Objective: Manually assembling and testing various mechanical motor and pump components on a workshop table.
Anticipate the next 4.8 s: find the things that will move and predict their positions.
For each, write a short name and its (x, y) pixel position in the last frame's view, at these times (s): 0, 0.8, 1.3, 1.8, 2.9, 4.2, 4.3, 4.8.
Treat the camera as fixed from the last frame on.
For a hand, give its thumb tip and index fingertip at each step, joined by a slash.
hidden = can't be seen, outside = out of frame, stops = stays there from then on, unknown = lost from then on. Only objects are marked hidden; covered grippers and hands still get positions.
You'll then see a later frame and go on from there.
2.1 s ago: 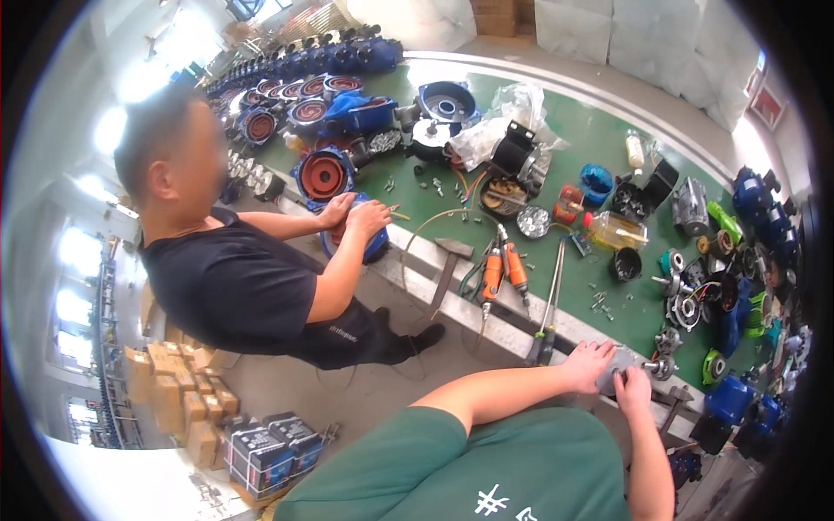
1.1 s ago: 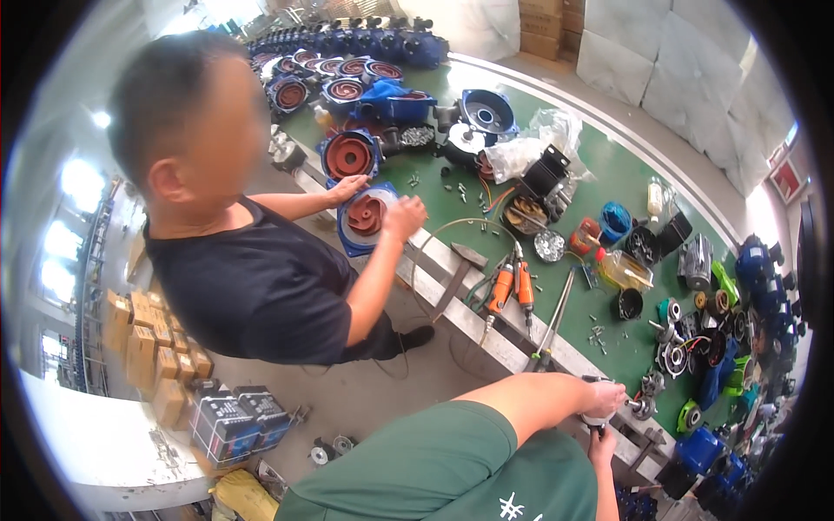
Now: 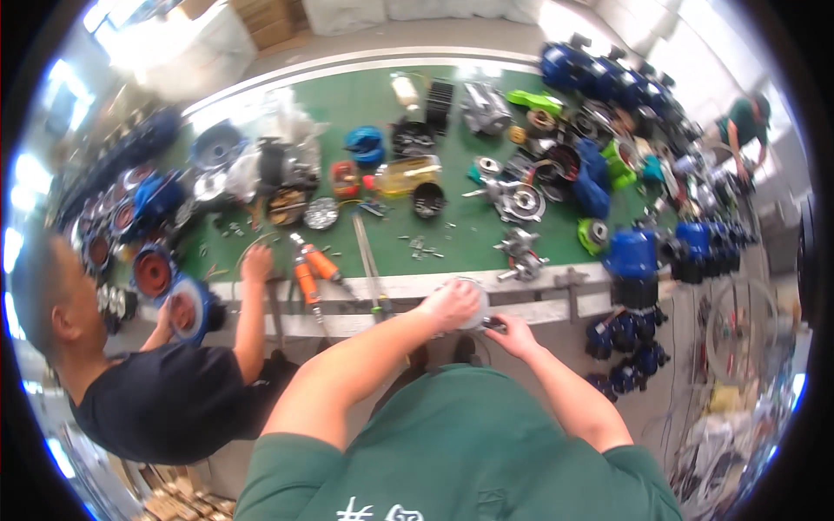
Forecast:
steel hammer with dark handle: (571, 287) (571, 287) (574, 287) (520, 303) (490, 315) (546, 312) (559, 318) (569, 298)
left hand: (464, 311)/(467, 300) (433, 339)/(421, 328) (442, 337)/(433, 334) (444, 333)/(436, 332) (446, 333)/(435, 331) (444, 322)/(432, 308) (462, 316)/(457, 301) (470, 307)/(468, 298)
right hand: (488, 332)/(492, 320) (518, 315)/(520, 304) (569, 292)/(575, 293) (514, 309)/(518, 302) (500, 321)/(510, 314) (539, 324)/(543, 327) (551, 327)/(554, 331) (564, 309)/(575, 297)

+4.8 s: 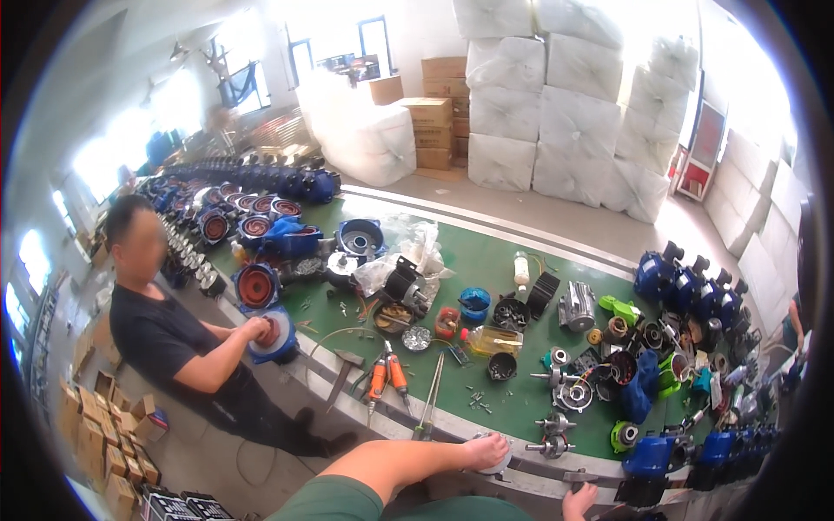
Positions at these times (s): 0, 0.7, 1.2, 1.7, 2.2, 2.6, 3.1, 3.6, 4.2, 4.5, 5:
black finned motor with silver end caps: (490, 456) (498, 459) (499, 456) (495, 457) (504, 458) (485, 436) (486, 445) (488, 450) (472, 448) (467, 452) (464, 454)
steel hammer with dark handle: (577, 482) (585, 479) (597, 463) (596, 457) stops
left hand: (490, 459)/(492, 452) (494, 459)/(492, 454) (497, 459)/(499, 451) (498, 459)/(499, 454) (502, 454)/(499, 452) (485, 428)/(479, 427) (473, 436)/(469, 440) (463, 444)/(461, 444) (448, 439)/(449, 437) (446, 442)/(446, 447) (441, 445)/(442, 445)
right hand: (569, 493)/(583, 485) (582, 488)/(584, 488) (589, 469)/(590, 471) (567, 485)/(577, 475) (508, 485)/(514, 479) (498, 465)/(505, 462) (486, 462)/(487, 455) (529, 457)/(533, 452) (497, 458)/(500, 453) (497, 458)/(494, 459) (491, 461)/(491, 458)

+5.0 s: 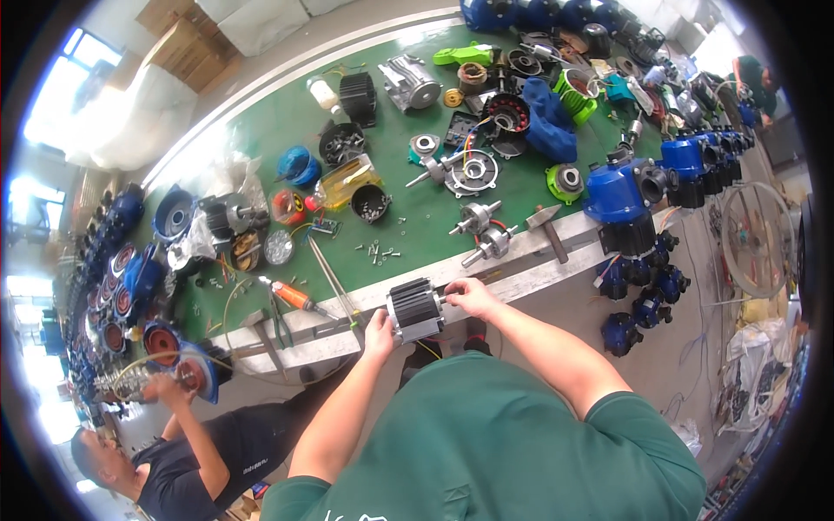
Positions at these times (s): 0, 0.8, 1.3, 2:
black finned motor with silver end caps: (414, 310) (423, 306) (408, 311) (395, 306)
left hand: (388, 318)/(390, 316) (392, 309)/(397, 317) (384, 319)/(385, 319) (379, 312)/(379, 302)
right hand: (444, 298)/(442, 293) (492, 296)/(489, 297) (436, 304)/(435, 295) (427, 298)/(426, 286)

